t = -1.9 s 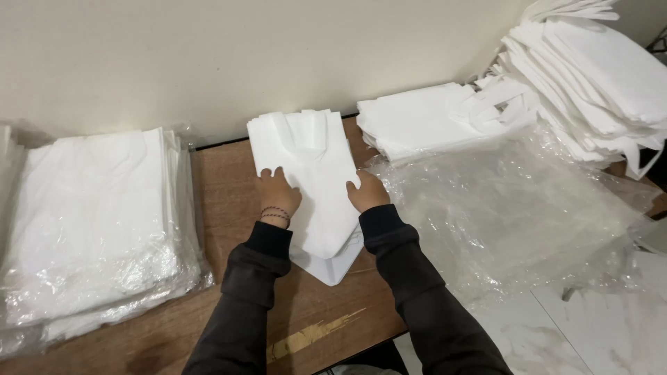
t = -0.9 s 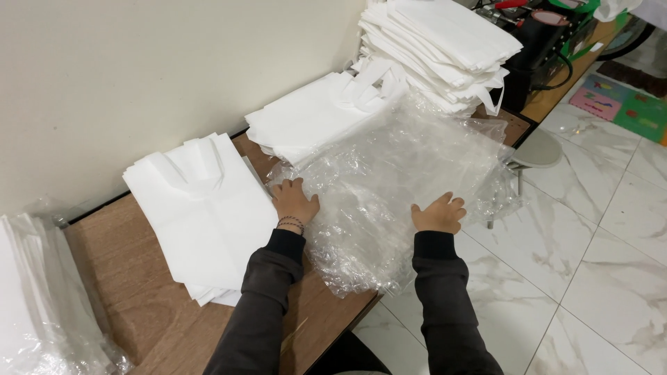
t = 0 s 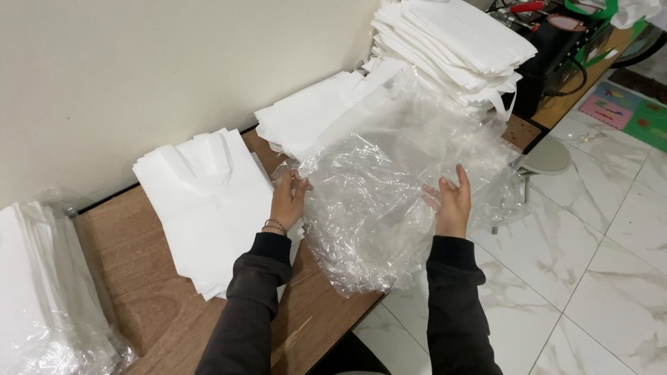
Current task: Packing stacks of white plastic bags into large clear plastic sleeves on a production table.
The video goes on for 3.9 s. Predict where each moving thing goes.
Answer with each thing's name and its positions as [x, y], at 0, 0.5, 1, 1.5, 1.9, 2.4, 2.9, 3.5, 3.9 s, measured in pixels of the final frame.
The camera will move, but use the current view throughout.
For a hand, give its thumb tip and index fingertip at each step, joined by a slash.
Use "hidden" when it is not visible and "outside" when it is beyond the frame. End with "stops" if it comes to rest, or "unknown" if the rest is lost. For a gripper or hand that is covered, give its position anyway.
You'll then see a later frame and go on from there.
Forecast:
clear plastic sleeve: [391, 177] [391, 185] [396, 187] [399, 181] [400, 188] [401, 191] [403, 188] [393, 182] [349, 208]
left hand: [305, 179]/[302, 179] [304, 182]/[304, 187] [315, 200]/[305, 197] [304, 199]/[294, 198] [323, 237]/[320, 227] [316, 236]/[319, 236] [317, 237]/[317, 238] [306, 257]/[301, 263] [226, 273]/[231, 260]
right hand: [445, 180]/[462, 167] [428, 203]/[417, 180] [338, 225]/[337, 212] [384, 231]/[360, 200] [341, 209]/[314, 198] [381, 192]/[347, 216] [388, 204]/[357, 211] [374, 205]/[353, 193] [348, 223]/[352, 200]

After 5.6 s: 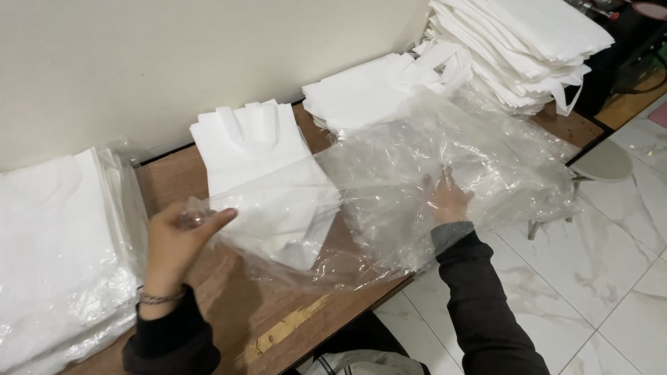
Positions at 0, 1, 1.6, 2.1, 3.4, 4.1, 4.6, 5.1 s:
clear plastic sleeve: [360, 198] [403, 189] [397, 195] [408, 186] [12, 226] [66, 283] [112, 272] [38, 252]
left hand: [231, 218]/[212, 220] [434, 178]/[433, 166] [428, 185]/[431, 179] [421, 160]/[411, 140] outside outside outside/[7, 329] outside
right hand: [444, 176]/[440, 166] [438, 180]/[448, 160] [462, 151]/[451, 151] [451, 147]/[448, 156] [149, 240]/[152, 226] [170, 202]/[176, 199] [229, 230]/[207, 218] [206, 232]/[185, 194]

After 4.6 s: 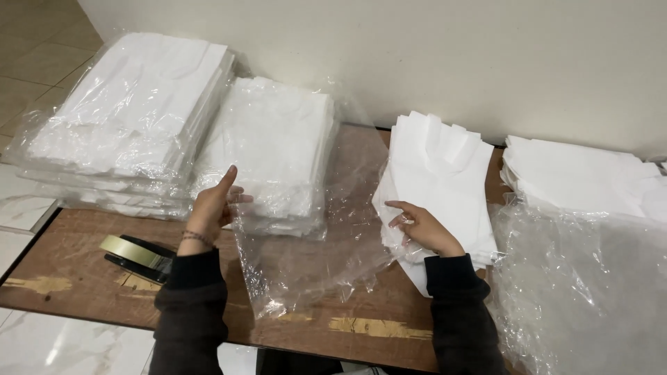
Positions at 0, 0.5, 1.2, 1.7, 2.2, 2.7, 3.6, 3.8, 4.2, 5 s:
clear plastic sleeve: [313, 198] [303, 159] [281, 166] [291, 172] [296, 172] [295, 172] [292, 171] [300, 167] [294, 177] [297, 166]
left hand: [234, 168]/[238, 190] [237, 127]/[247, 111] [239, 165]/[205, 140] [304, 263]/[306, 256] [309, 269]/[311, 258] [324, 257]/[322, 251] [291, 208]/[291, 204] [299, 211]/[307, 215] [316, 235]/[316, 222] [288, 239]/[294, 186]
right hand: [402, 225]/[389, 204] [392, 217]/[400, 178] [364, 203]/[377, 184] [379, 214]/[386, 213] [384, 220]/[392, 218] [341, 246]/[377, 235] [335, 257]/[342, 261] [350, 267]/[342, 260] [359, 240]/[349, 231] [360, 235]/[362, 231]

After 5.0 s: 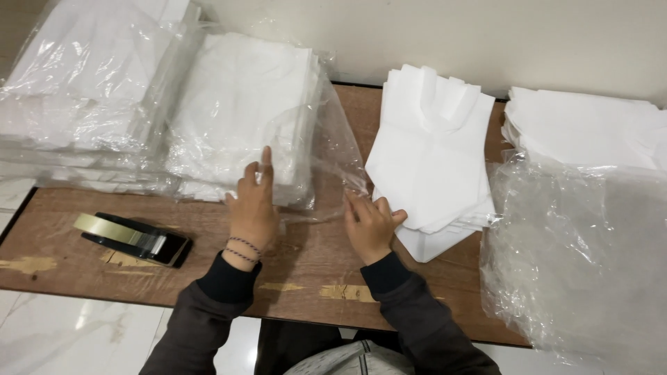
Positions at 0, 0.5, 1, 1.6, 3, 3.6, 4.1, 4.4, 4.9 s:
clear plastic sleeve: [271, 130] [277, 139] [277, 141] [276, 133] [246, 78] [257, 108] [289, 133] [290, 131] [304, 131]
left hand: [267, 210]/[268, 152] [284, 212]/[293, 170] [234, 238]/[267, 179] [321, 258]/[334, 237] [291, 210]/[302, 183] [295, 214]/[302, 178] [287, 188]/[295, 162] [315, 225]/[331, 218] [299, 221]/[308, 192]
right hand: [345, 202]/[347, 198] [313, 221]/[303, 214] [293, 238]/[307, 193] [267, 169]/[289, 132] [218, 70]/[236, 31] [244, 111]/[262, 78] [312, 171]/[299, 143] [259, 140]/[268, 100] [327, 224]/[331, 193]

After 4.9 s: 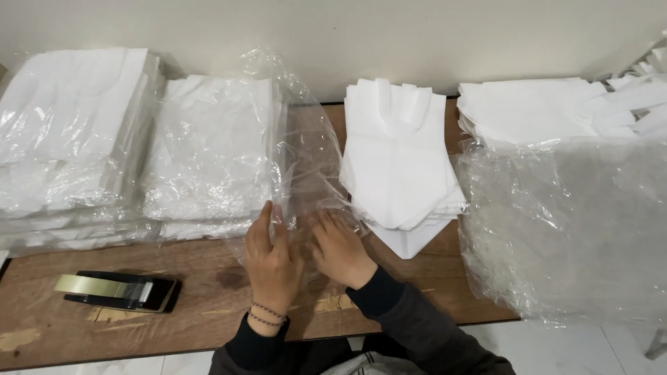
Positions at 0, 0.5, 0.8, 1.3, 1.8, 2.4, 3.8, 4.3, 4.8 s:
clear plastic sleeve: [271, 156] [282, 149] [273, 145] [276, 135] [269, 136] [264, 139] [264, 159] [259, 171] [254, 180]
folded white bag with handles: [396, 154] [396, 154] [396, 154] [410, 166] [426, 177] [429, 237] [390, 257] [373, 262] [353, 261]
left hand: [280, 242]/[283, 212] [283, 254]/[283, 236] [275, 209]/[275, 179] [281, 205]/[271, 165] [286, 198]/[273, 166] [297, 203]/[287, 156] [309, 242]/[334, 201] [262, 280]/[310, 249] [252, 308]/[284, 298]
right hand: [309, 240]/[308, 210] [348, 235]/[348, 235] [426, 189]/[432, 198] [434, 209]/[465, 189] [466, 221]/[478, 204] [501, 300]/[511, 286] [463, 275]/[458, 258] [427, 278]/[412, 277] unknown

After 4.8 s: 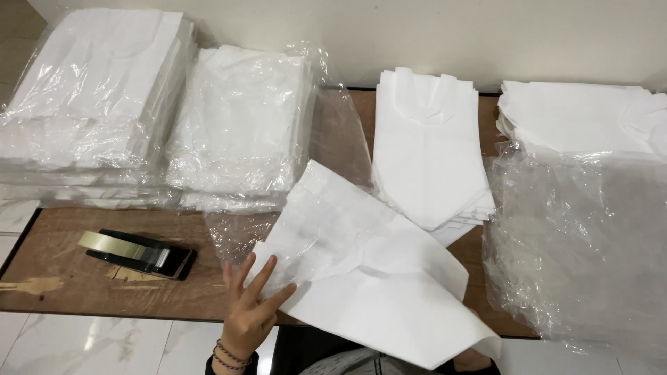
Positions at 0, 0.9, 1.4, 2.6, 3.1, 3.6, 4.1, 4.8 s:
clear plastic sleeve: [276, 161] [267, 157] [277, 164] [255, 133] [258, 136] [260, 138] [276, 139] [294, 137]
folded white bag with handles: [366, 256] [329, 252] [308, 210] [248, 108] [248, 117] [244, 118] [270, 127] [270, 127]
left hand: [261, 292]/[294, 286] [262, 275]/[265, 270] [286, 306]/[304, 295] [280, 247]/[292, 236] [280, 238]/[286, 220] [288, 237]/[285, 221] [283, 236]/[296, 224] [281, 232]/[290, 207]

